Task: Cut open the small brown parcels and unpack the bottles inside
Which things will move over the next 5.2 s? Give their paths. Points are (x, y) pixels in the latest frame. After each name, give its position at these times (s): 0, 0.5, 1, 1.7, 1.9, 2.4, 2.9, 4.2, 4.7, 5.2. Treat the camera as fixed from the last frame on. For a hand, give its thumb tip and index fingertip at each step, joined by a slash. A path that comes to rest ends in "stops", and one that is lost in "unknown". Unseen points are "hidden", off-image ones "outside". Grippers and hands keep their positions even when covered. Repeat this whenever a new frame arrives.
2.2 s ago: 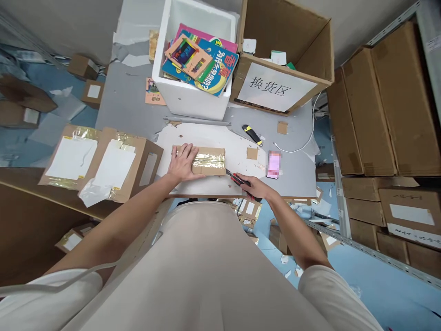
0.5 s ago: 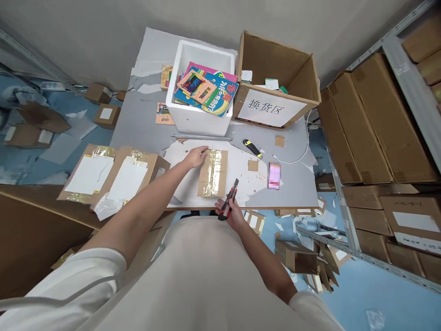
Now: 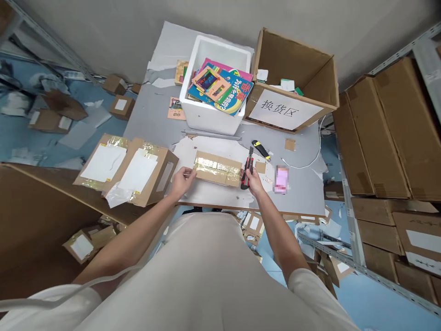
small brown cardboard parcel: (218, 170) (218, 169) (218, 168) (217, 168) (217, 170) (215, 180) (217, 178) (217, 169) stops
red and black utility knife: (247, 171) (250, 183) (245, 182) (247, 194) (255, 184) (244, 173) (246, 191) (222, 166) (238, 170) (244, 176)
left hand: (196, 172)/(192, 172) (215, 179)/(210, 155) (217, 182)/(209, 155) (217, 181)/(209, 154) (212, 184)/(197, 154) (196, 173)/(195, 174) (193, 195)/(194, 182) (204, 181)/(211, 177) (204, 181)/(210, 177) (212, 183)/(212, 169)
right hand: (245, 168)/(247, 169) (247, 187)/(250, 172) (242, 189)/(243, 174) (249, 202)/(249, 186) (246, 190)/(251, 183) (237, 177)/(242, 178) (238, 194)/(242, 186) (222, 173)/(205, 166) (245, 174)/(230, 171) unknown

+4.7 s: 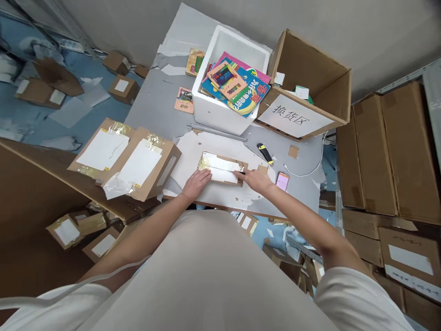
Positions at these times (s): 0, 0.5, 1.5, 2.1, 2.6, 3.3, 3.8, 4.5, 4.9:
red and black utility knife: (244, 173) (254, 180) (272, 192) (268, 197) (264, 208) (276, 196) (281, 208) (260, 187) (260, 176)
left hand: (208, 180)/(214, 177) (216, 183)/(218, 169) (220, 184)/(223, 156) (220, 184)/(224, 157) (220, 183)/(223, 157) (219, 178)/(213, 166) (220, 168)/(216, 157) (203, 160)/(200, 156) (204, 172)/(198, 155)

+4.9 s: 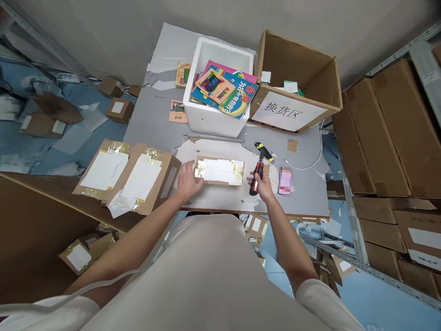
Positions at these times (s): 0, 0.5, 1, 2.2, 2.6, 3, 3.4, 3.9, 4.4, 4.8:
red and black utility knife: (258, 174) (253, 186) (247, 177) (256, 188) (251, 202) stops
left hand: (204, 179)/(196, 162) (219, 187)/(216, 159) (221, 185)/(217, 158) (219, 192)/(220, 177) (218, 196)/(219, 180) (217, 199)/(219, 182) (204, 190)/(209, 161) (197, 179)/(206, 157) (219, 181)/(217, 175) (207, 186)/(205, 159)
right hand: (253, 173)/(254, 171) (251, 188)/(252, 175) (248, 188)/(248, 174) (257, 195)/(258, 185) (230, 174)/(230, 159) (232, 155)/(232, 154) (232, 177)/(229, 168) (231, 199)/(231, 193) (230, 182)/(234, 178) (247, 180)/(246, 179)

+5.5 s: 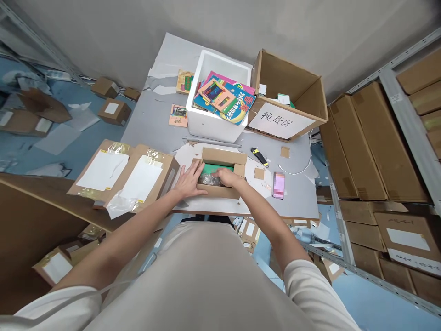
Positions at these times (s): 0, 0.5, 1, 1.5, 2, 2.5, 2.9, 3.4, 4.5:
small brown cardboard parcel: (219, 175) (220, 173) (215, 171) (218, 152) stops
green and white product box: (215, 171) (219, 173) (218, 161) (273, 146) (221, 188) (220, 190) (218, 192) stops
clear bubble wrap piece: (212, 179) (212, 179) (223, 187) (238, 209) stops
left hand: (207, 192)/(203, 163) (206, 191)/(205, 174) (207, 188)/(203, 178) (209, 169)/(207, 163) (211, 196)/(211, 171) (220, 200)/(216, 182) (216, 198)/(215, 182) (213, 201)/(220, 180) (221, 205)/(212, 196)
right hand: (221, 178)/(213, 176) (209, 174)/(202, 170) (222, 170)/(218, 155) (269, 162)/(291, 143) (220, 197)/(223, 183) (221, 197)/(222, 181) (224, 211)/(223, 207) (222, 205)/(219, 190) (221, 197)/(222, 195)

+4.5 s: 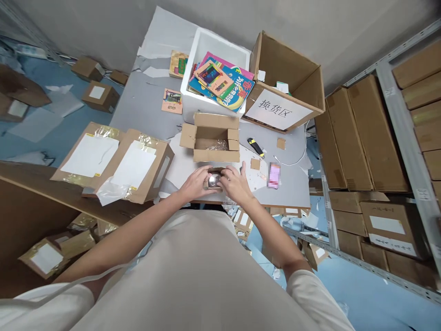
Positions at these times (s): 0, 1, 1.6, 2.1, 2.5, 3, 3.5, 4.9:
green and white product box: (214, 180) (219, 179) (216, 175) (225, 189) (225, 189) (225, 189) (225, 189) (221, 174)
pink bottle: (214, 179) hidden (239, 152) (239, 137) (243, 134) (244, 139) (244, 138) (242, 190)
left hand: (217, 192)/(208, 183) (223, 186)/(218, 167) (221, 184)/(211, 158) (216, 151)/(223, 149) (225, 155)/(222, 149) (223, 158)/(225, 152) (219, 158)/(223, 153) (217, 178)/(216, 172)
right hand: (217, 184)/(218, 182) (223, 180)/(220, 172) (265, 148)/(265, 137) (272, 110)/(263, 106) (271, 108)/(265, 106) (265, 124)/(262, 106) (265, 126)/(261, 107) (251, 205)/(266, 184)

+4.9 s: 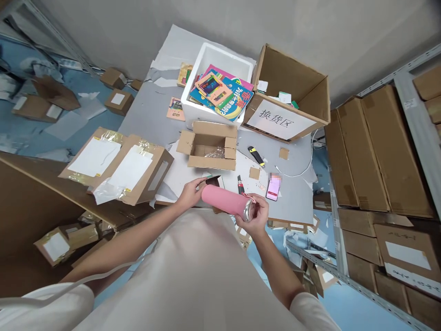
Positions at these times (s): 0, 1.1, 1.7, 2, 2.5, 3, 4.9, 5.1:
green and white product box: (213, 182) (213, 187) (212, 184) (212, 180) (210, 181) (211, 182) (301, 98) (301, 98)
pink bottle: (227, 201) (212, 184) hidden hidden hidden hidden hidden hidden
left hand: (208, 186)/(209, 179) (205, 179)/(200, 171) (205, 189)/(210, 175) (209, 191)/(208, 172) (208, 191)/(205, 170) (206, 189)/(210, 177) (189, 167)/(176, 149) unknown
right hand: (235, 218)/(252, 197) (214, 197)/(206, 180) (223, 193)/(212, 185) (213, 183)/(212, 172) (213, 177)/(206, 174) (210, 191)/(208, 178) (269, 144)/(276, 135) (231, 168)/(236, 157)

